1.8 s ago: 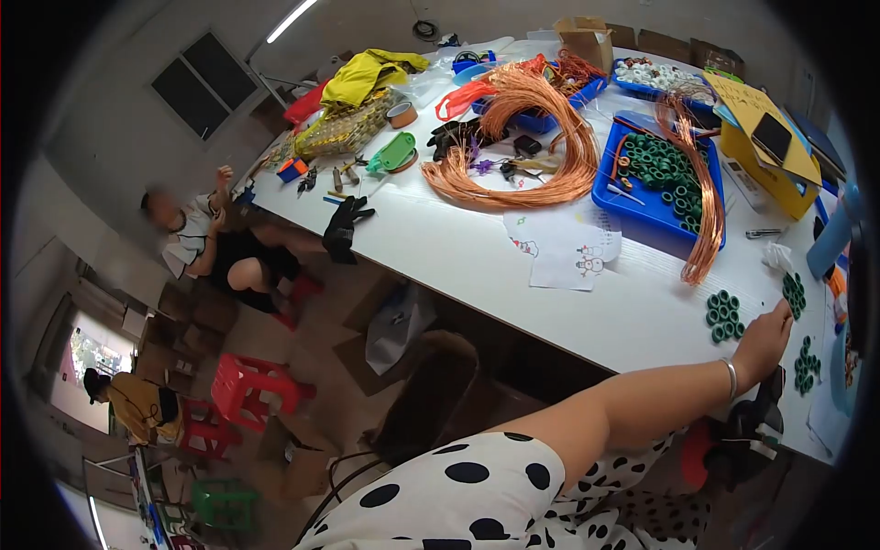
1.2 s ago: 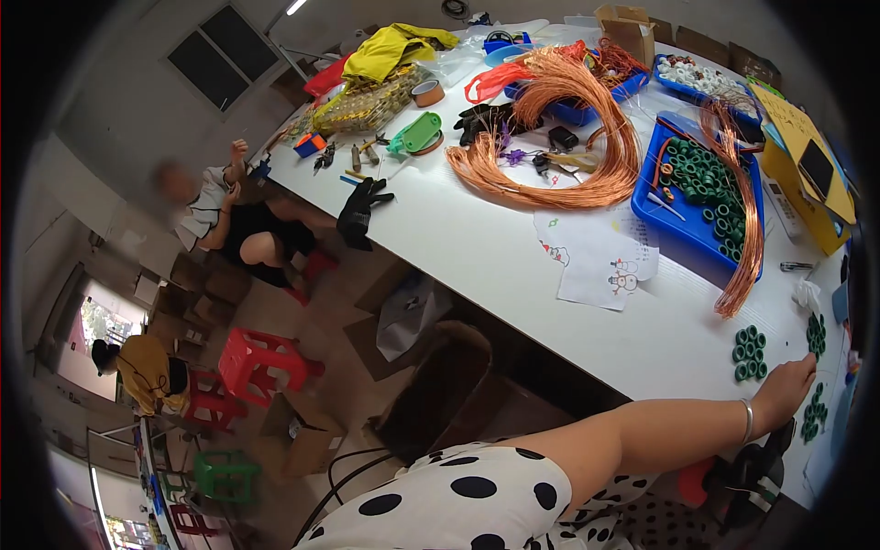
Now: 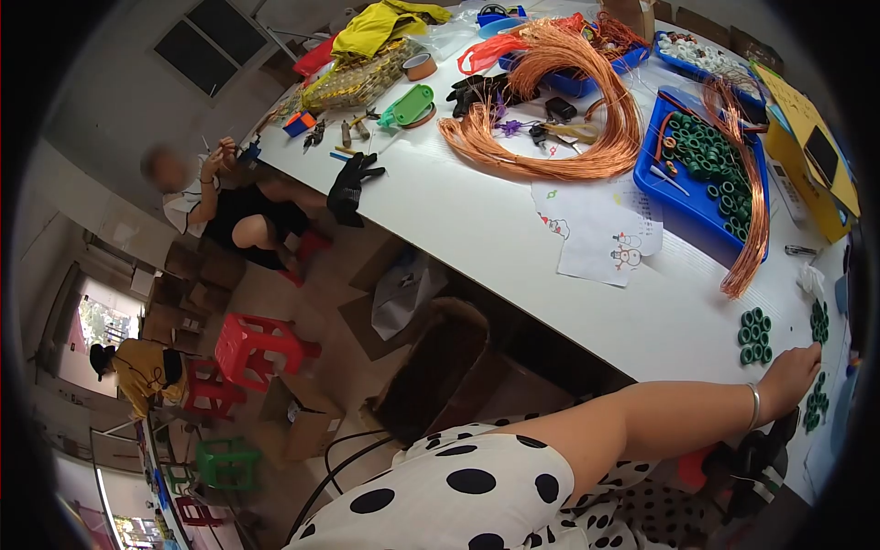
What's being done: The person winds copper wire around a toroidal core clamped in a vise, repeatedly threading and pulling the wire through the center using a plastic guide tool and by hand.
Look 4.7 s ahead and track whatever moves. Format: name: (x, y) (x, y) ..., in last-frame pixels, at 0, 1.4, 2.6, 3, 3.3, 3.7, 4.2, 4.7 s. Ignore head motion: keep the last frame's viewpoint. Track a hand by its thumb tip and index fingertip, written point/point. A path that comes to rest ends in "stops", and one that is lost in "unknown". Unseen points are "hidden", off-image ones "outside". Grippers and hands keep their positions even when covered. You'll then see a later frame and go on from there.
white plastic hook tool: hidden hidden hidden (713, 540) outside outside (747, 519) outside
single copper wire strand: hidden hidden hidden hidden hidden (788, 488) (789, 452) (699, 548)
left hand: (813, 364)/(811, 361) (560, 119)/(521, 84) (490, 123)/(485, 110) (621, 152)/(622, 140) (799, 411)/(804, 390) unknown
right hand: (688, 499)/(690, 499) (694, 534)/(693, 537) (692, 539)/(692, 541) (704, 544)/(702, 546) outside outside (730, 543)/(751, 506) outside

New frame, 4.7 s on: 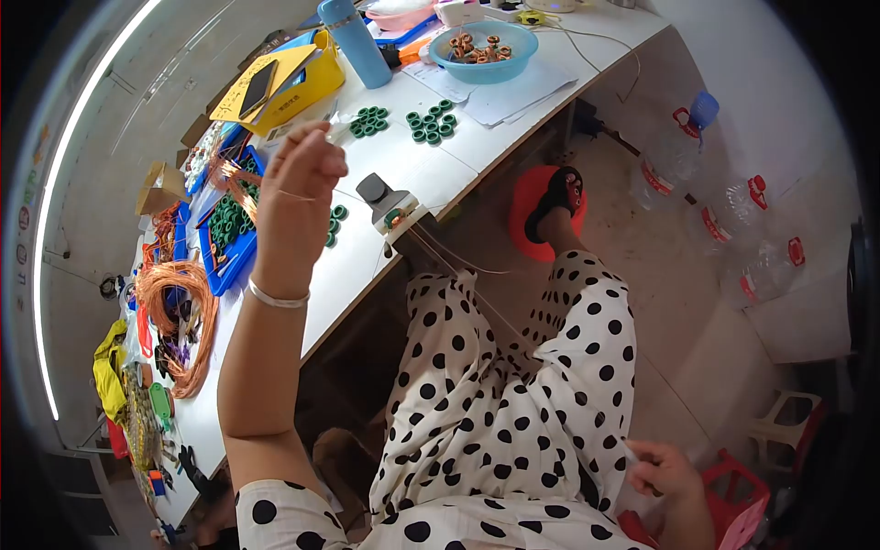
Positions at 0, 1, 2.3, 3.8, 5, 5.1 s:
white plastic hook tool: (631, 451) (588, 373) (620, 431) (597, 390) (458, 295) (488, 327)
single copper wire strand: (481, 298) (365, 186) (438, 247) (455, 279) (369, 205) (426, 242)
left hand: (311, 138)/(324, 127) (336, 111)/(337, 114) (391, 204)/(403, 208) (435, 308)/(457, 282) (320, 159)/(327, 163) (313, 153)/(327, 156)
right hand: (633, 471)/(620, 444) (584, 383)/(574, 349) (603, 436)/(598, 417) (571, 402)/(563, 411) (478, 323)/(458, 292) (512, 358)/(491, 326)

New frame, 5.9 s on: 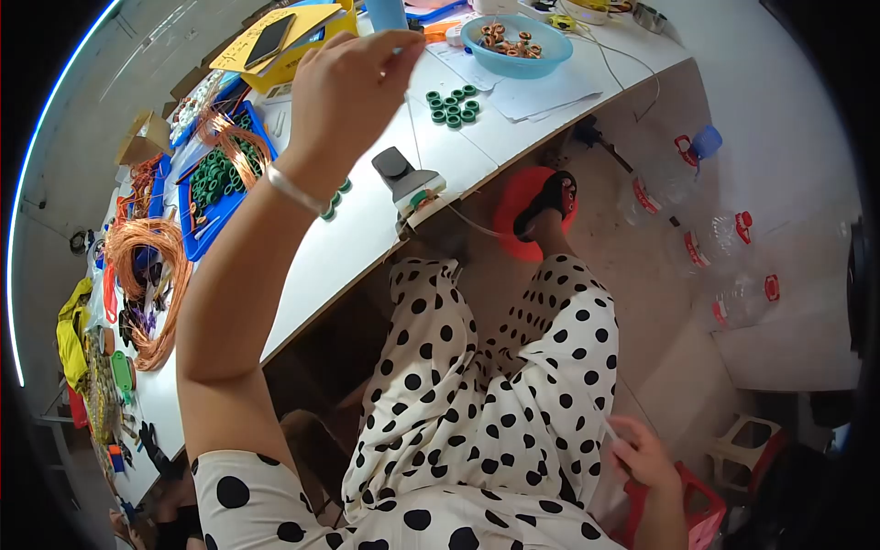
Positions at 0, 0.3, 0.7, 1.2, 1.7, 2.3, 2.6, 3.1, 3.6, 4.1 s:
white plastic hook tool: (612, 434) (477, 268) (454, 255) (508, 328) (624, 461) (637, 441) (630, 443) (641, 430) (635, 432) (512, 313)
single copper wire strand: (413, 131) (402, 165) (444, 161) (453, 241) (441, 305) (365, 359) (337, 300) (447, 257) (462, 242) (380, 127)
left hand: (418, 54)/(416, 50) (371, 96)/(370, 98) (465, 42)/(466, 31) (341, 107)/(347, 105) (507, 410)/(532, 397) outside/(443, 544) (431, 429)/(427, 396) (507, 360)/(497, 349) (567, 339)/(576, 332) (336, 23)/(333, 31)
right hand: (614, 447)/(605, 423) (500, 305)/(483, 266) (464, 277)/(450, 235) (534, 360)/(511, 325) (630, 475)/(621, 455) (641, 468)/(630, 449) (633, 465)/(625, 445) (653, 465)/(639, 449) (641, 452)/(638, 445) (528, 351)/(522, 307)

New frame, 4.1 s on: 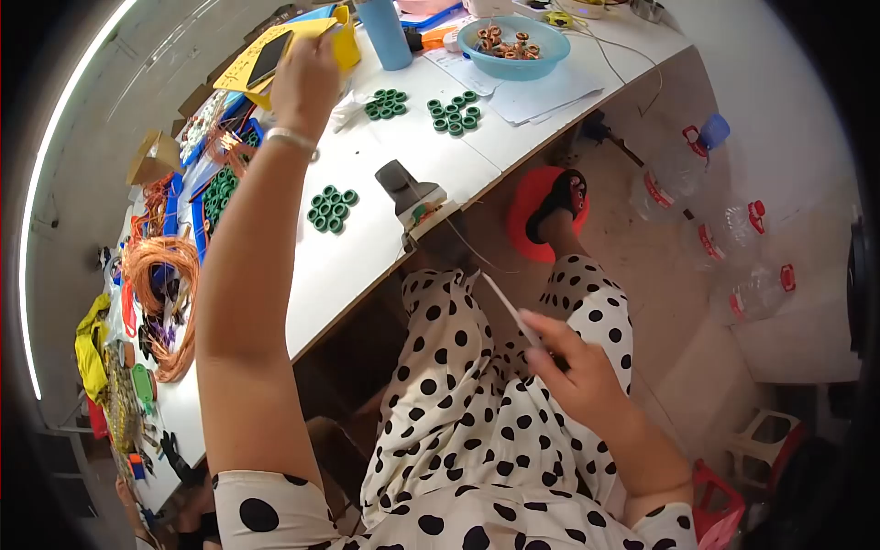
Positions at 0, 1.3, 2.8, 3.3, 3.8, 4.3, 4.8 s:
white plastic hook tool: (518, 319) (588, 415) (502, 266) (490, 245) (500, 245) (502, 277) (589, 424)
single copper wire strand: (382, 140) (481, 251) (457, 258) (467, 258) (461, 252) (467, 234) (455, 257)
left hand: (329, 41)/(328, 48) (399, 60)/(397, 55) (425, 223)/(425, 194) (427, 213)/(427, 198) (425, 214)/(429, 199) (424, 216)/(425, 199) (453, 305)/(470, 284)
right hand: (535, 356)/(527, 313) (585, 429)/(573, 400) (493, 288)/(481, 281) (499, 260)/(492, 236) (510, 255)/(501, 237) (480, 299)/(489, 251) (557, 433)/(544, 435)

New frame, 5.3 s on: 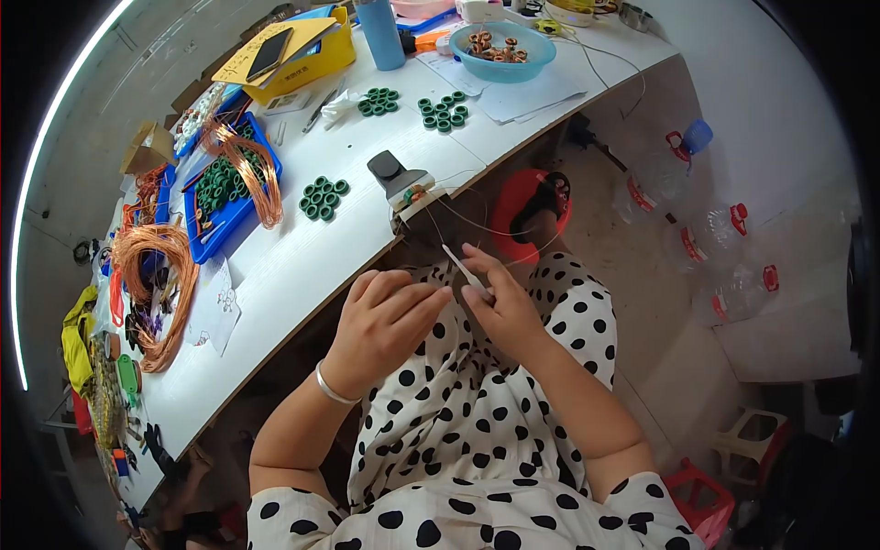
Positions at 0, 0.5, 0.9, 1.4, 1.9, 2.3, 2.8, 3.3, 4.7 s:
white plastic hook tool: (470, 278) (630, 418) (644, 473) (550, 286) (455, 264) (457, 243) (477, 276) (449, 231) (434, 228)
single copper wire strand: (439, 231) (493, 294) (484, 294) (382, 164) (398, 177) (405, 173) (390, 166) (409, 175) (400, 175)
left hand: (432, 307)/(447, 292) (382, 188)/(394, 161) (452, 253)/(472, 234) (355, 119)/(359, 119) (371, 134)/(373, 135) (375, 119)/(375, 121) (339, 117)/(350, 120) (366, 108)/(375, 112) (386, 133)/(386, 132)
right hand: (475, 290)/(466, 270) (595, 435)/(585, 428) (619, 484)/(603, 473) (555, 318)/(542, 302) (473, 294)/(465, 266) (472, 274)/(458, 255) (492, 306)/(483, 279) (462, 241)/(446, 228) (453, 249)/(440, 231)

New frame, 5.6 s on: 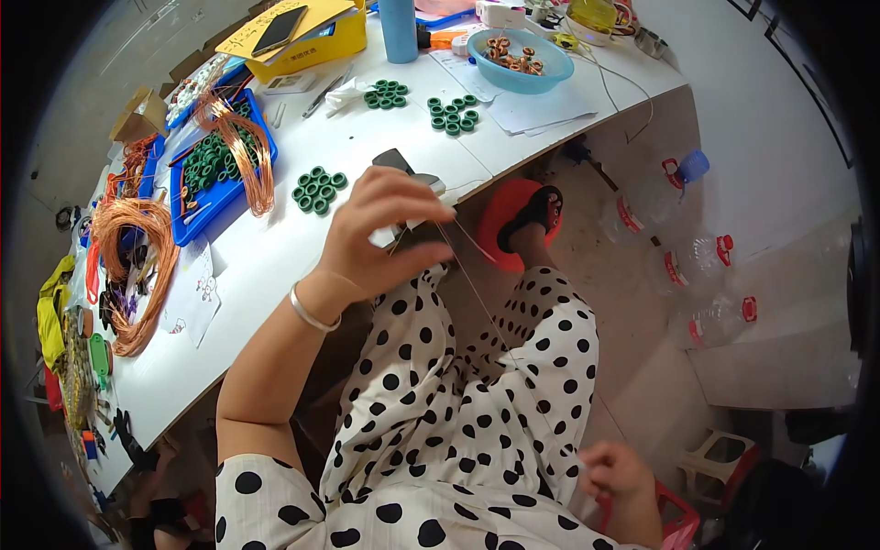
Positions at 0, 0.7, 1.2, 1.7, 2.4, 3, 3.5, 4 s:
white plastic hook tool: (584, 462) (449, 237) (589, 507) (451, 242) (471, 247) (450, 236) (581, 452) (571, 412)
single copper wire strand: (474, 291) (406, 161) (480, 302) (412, 175) (398, 171) (410, 176) (495, 313) (402, 185)
left hand: (438, 236)/(445, 213) (403, 132)/(398, 134) (431, 245)/(452, 237) (403, 141)/(402, 136) (389, 148)/(389, 140) (397, 133)/(397, 131) (438, 256)/(452, 236) (380, 159)/(378, 138)
right hand: (591, 467)/(579, 450) (462, 263)/(450, 234) (598, 501)/(578, 499) (467, 271)/(454, 240) (482, 270)/(469, 240) (464, 262)/(451, 233) (583, 448)/(569, 422) (564, 421)/(555, 396)

